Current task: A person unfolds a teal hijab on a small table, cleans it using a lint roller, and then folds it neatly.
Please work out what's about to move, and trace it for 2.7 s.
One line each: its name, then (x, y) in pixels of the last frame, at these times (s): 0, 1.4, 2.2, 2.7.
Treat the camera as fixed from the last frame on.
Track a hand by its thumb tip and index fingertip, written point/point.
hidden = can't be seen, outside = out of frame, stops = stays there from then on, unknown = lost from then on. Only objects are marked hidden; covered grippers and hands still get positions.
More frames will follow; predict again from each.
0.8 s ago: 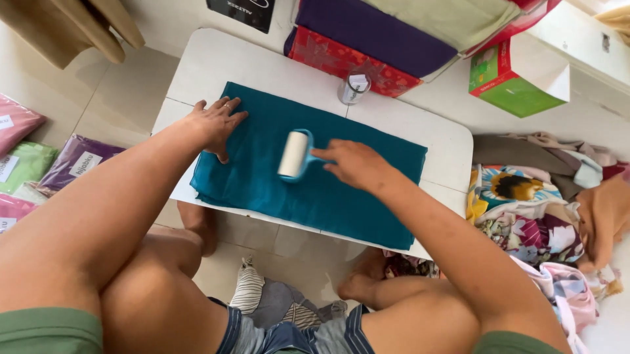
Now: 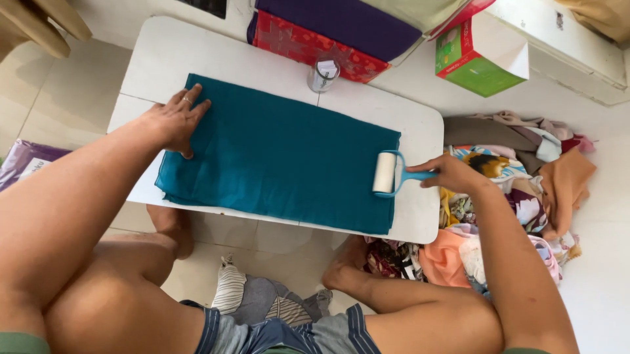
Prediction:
lint roller with blue handle: (392, 173) (288, 171) (343, 182) (386, 196)
left hand: (186, 159)/(208, 106) (174, 181)/(207, 116) (176, 180)/(208, 113) (183, 185)/(207, 117)
right hand: (422, 186)/(409, 173) (315, 176)/(302, 170) (379, 196)/(358, 184) (429, 217)/(405, 197)

